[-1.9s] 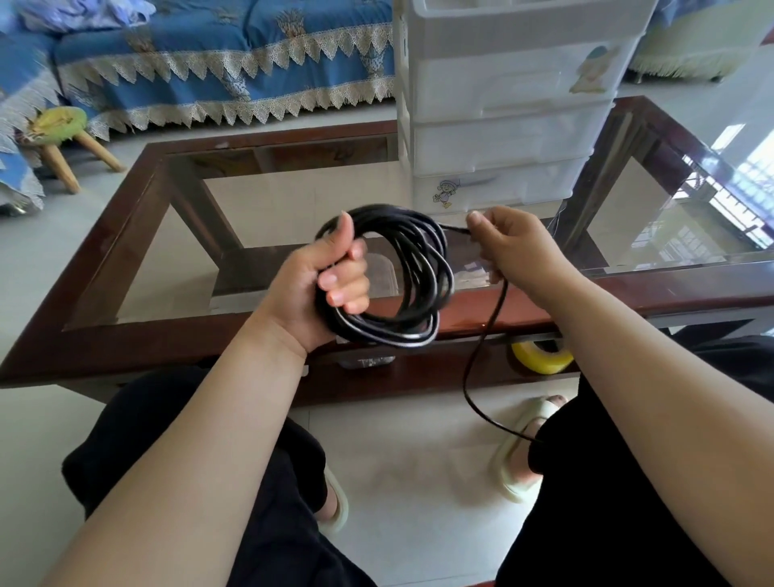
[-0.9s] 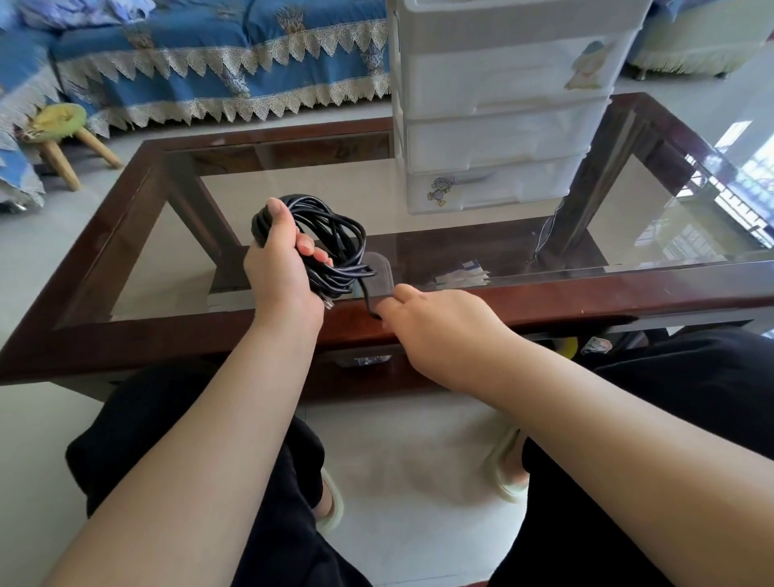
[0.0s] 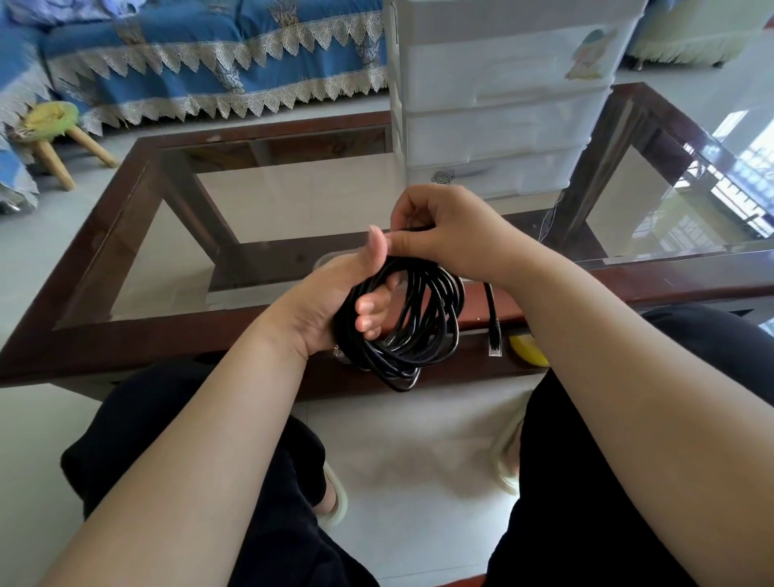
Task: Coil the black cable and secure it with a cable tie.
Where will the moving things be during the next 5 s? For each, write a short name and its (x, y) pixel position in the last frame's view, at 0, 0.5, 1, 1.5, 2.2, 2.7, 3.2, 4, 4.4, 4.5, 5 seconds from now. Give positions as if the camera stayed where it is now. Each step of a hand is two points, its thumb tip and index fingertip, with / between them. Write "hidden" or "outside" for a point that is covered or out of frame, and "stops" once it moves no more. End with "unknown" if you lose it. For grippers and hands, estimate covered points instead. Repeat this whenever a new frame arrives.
black network cable: (402, 317) (393, 312) (387, 289) (403, 290) (427, 272) (457, 275) (464, 268) (450, 260) (453, 269) (453, 267) (456, 286)
thin black twist tie: (547, 221) (547, 221) (547, 221) (547, 221) (547, 221) (547, 221) (547, 221) (548, 179) (424, 191) (422, 197) (431, 221)
left hand: (389, 231)/(399, 289) (373, 208)/(386, 281) (413, 208)/(409, 272) (441, 217)/(415, 267) (434, 274)/(424, 229) (442, 253)/(430, 251) (447, 243)/(435, 248) (433, 238)/(418, 245) (438, 239)/(427, 250) (441, 239)/(433, 249) (469, 257)/(445, 263)
right hand: (372, 241)/(394, 237) (369, 233)/(373, 260) (393, 266)/(357, 217) (402, 255)/(387, 242) (423, 232)/(441, 242) (453, 237)/(468, 245) (528, 208)/(555, 221) (553, 190)/(554, 206) (453, 208)/(451, 212) (450, 220)/(449, 226) (449, 236)/(446, 221)

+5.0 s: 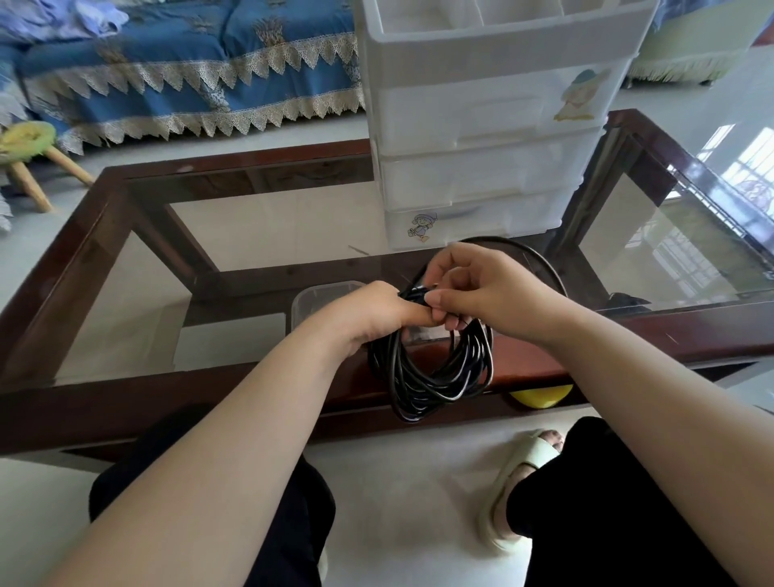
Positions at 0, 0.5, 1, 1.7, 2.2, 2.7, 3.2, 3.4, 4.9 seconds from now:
black network cable: (435, 356) (438, 359) (437, 373) (435, 387) (441, 365) (449, 353) (454, 336) (451, 337) (460, 365)
thin black twist tie: (405, 283) (461, 298) (441, 303) (453, 298) (446, 272) (447, 266) (435, 266) (437, 260) (481, 289)
left hand: (450, 320)/(423, 327) (458, 295)/(422, 333) (465, 307)/(426, 340) (470, 335)/(444, 348) (470, 308)/(449, 305) (457, 284)/(455, 283) (438, 267)/(455, 274) (433, 268)/(452, 271) (441, 279)/(446, 248)
right hand: (427, 299)/(422, 284) (454, 300)/(438, 272) (441, 336)/(440, 297) (431, 330)/(410, 289) (418, 335)/(445, 287) (431, 314)/(451, 282) (423, 318)/(449, 280) (419, 329)/(445, 281) (445, 309)/(463, 254)

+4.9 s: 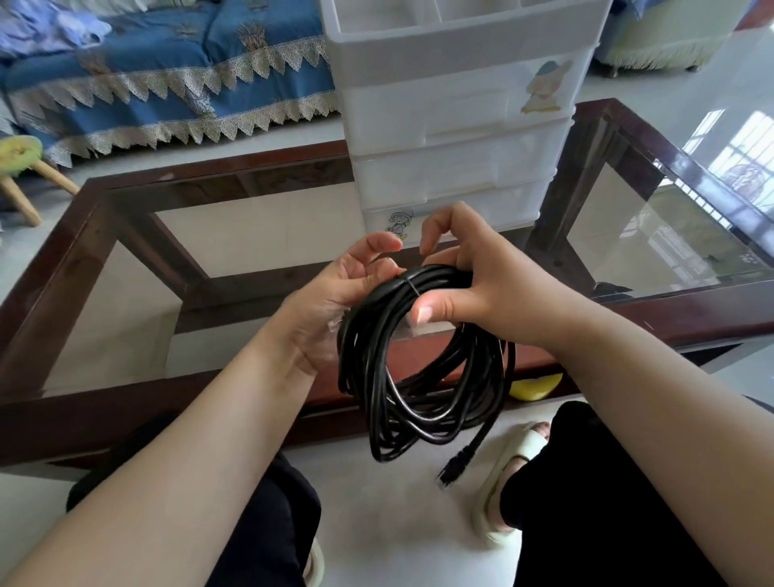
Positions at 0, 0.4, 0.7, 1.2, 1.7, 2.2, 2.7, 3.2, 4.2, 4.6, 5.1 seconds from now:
black network cable: (423, 361) hidden hidden hidden hidden (419, 194) (410, 215) (388, 323) (397, 284) (400, 270) (374, 312)
thin black twist tie: (411, 284) hidden hidden hidden (351, 227) (355, 241) (344, 248) (346, 264) (350, 296) (328, 296) hidden

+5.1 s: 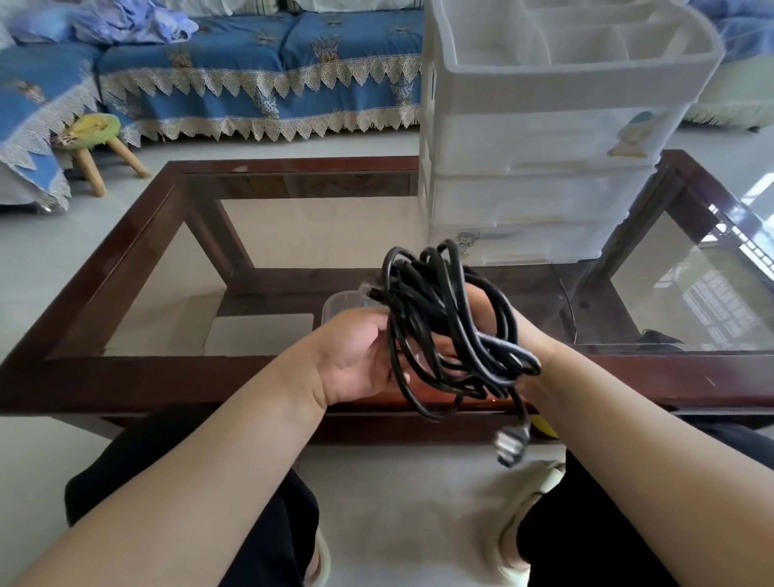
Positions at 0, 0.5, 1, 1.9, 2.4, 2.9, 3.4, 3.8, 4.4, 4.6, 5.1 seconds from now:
black network cable: (450, 324) (443, 329) (424, 327) (432, 272) (422, 275) (420, 363) (430, 354) (444, 359) (463, 371) (471, 362) (469, 360)
thin black twist tie: hidden hidden hidden hidden hidden hidden (437, 401) (461, 403) (471, 410) stops
thin black twist tie: (567, 303) (567, 303) (567, 303) (567, 303) (567, 303) (567, 303) (567, 303) (567, 303) (567, 303) (570, 313) (579, 346)
left hand: (424, 320)/(449, 335) (419, 303)/(435, 315) (424, 304)/(443, 313) (460, 287)/(439, 282) (409, 274)/(413, 283) (435, 332)/(434, 336) (462, 292)/(437, 335) (463, 301)/(463, 334) (468, 302)/(465, 333) (467, 301)/(463, 329) (459, 299)/(456, 327)
right hand: (431, 268)/(413, 304) (436, 256)/(420, 318) (439, 261)/(406, 307) (500, 248)/(480, 270) (473, 264)/(479, 270) (429, 327)/(420, 269) (455, 326)/(459, 303) (474, 340)/(470, 318) (463, 330)/(451, 280) (479, 318)/(475, 269) (560, 310)/(570, 315)

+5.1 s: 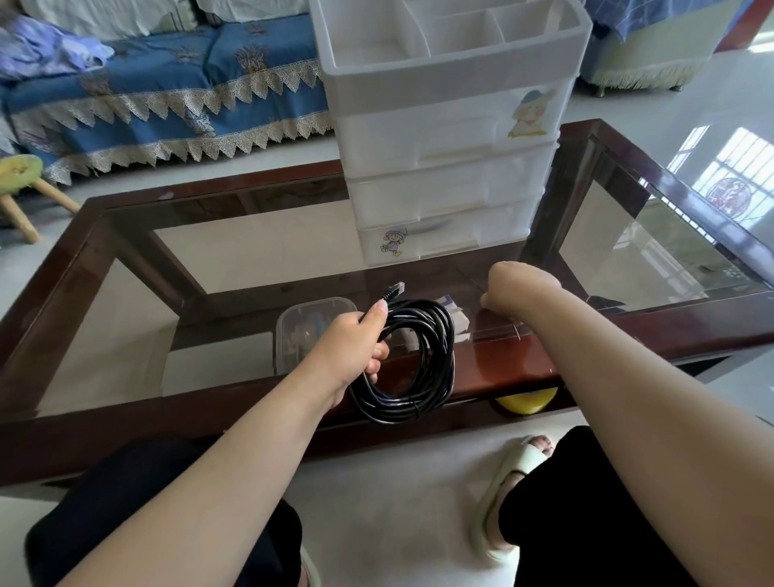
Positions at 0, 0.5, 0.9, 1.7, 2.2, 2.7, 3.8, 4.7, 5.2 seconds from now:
black network cable: (404, 359) (405, 369) (405, 364) (390, 403) (390, 395) (372, 345) (367, 350) (374, 371) (364, 349)
thin black twist tie: (415, 408) (420, 409) (411, 413) hidden hidden (369, 373) hidden hidden (339, 409)
thin black twist tie: (515, 326) (400, 316) (400, 299) (392, 315) (398, 308) (366, 263) (356, 305) (365, 326) (391, 292)
left hand: (386, 300)/(388, 328) (388, 294)/(393, 331) (399, 296)/(396, 331) (409, 334)/(397, 366) (412, 338)/(405, 362) (381, 301)/(392, 309) (375, 313)/(389, 313) (380, 335)/(369, 321) (373, 294)/(359, 294)
right hand: (494, 293)/(503, 297) (409, 306)/(411, 321) (394, 333)/(402, 284) (380, 379)/(401, 337) (378, 380)/(408, 339) (353, 348)/(385, 289) (368, 354)/(387, 311) (373, 385)/(383, 322) (370, 339)/(405, 277)

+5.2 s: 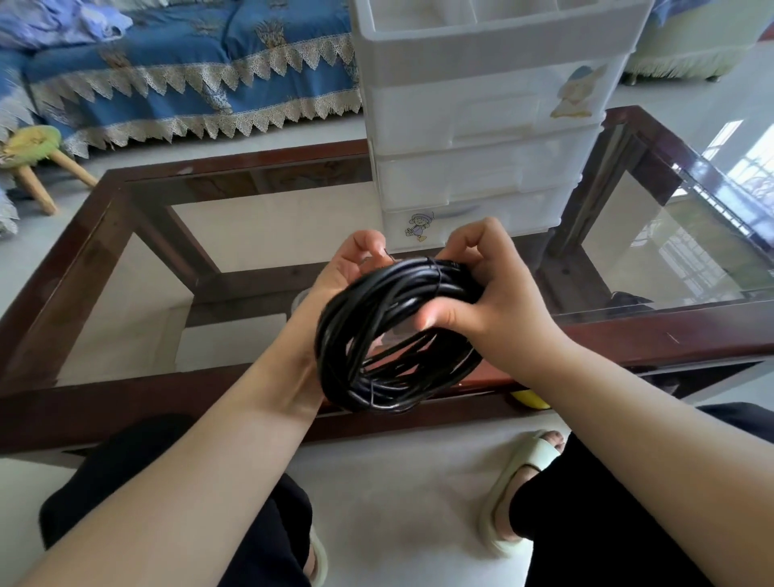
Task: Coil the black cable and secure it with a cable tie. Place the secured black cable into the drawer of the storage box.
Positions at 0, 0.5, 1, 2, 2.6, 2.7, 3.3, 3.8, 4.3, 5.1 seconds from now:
black network cable: (399, 333) (394, 259) (445, 238) (392, 268) (460, 323) (459, 323) (446, 323) (403, 336) (376, 232) (357, 217)
thin black twist tie: (371, 393) (398, 220) (436, 185) hidden (492, 377) (490, 379) (476, 361) (452, 356) (429, 242) (414, 214)
thin black twist tie: (433, 274) (411, 256) (394, 243) (375, 224) (433, 280) (433, 276) hidden hidden hidden hidden
white plastic drawer: (486, 169) (486, 169) (486, 169) (486, 169) (486, 169) (486, 169) (486, 169) (486, 169) (483, 200) (481, 198)
left hand: (408, 277)/(396, 275) (380, 245)/(385, 246) (404, 250)/(388, 238) (381, 230)/(366, 230) (439, 286)/(436, 269) (437, 287)/(436, 267) (434, 281)/(430, 249) (418, 272)/(396, 304) (329, 186)/(351, 210) (304, 184)/(325, 198)
right hand: (410, 322)/(446, 259) (408, 242)/(375, 265) (407, 265)/(392, 280) (395, 212)/(399, 239) (417, 276)/(435, 287) (417, 260)/(433, 288) (426, 255)/(414, 288) (404, 204)/(427, 222) (482, 146)/(477, 177) (441, 194)/(480, 178)

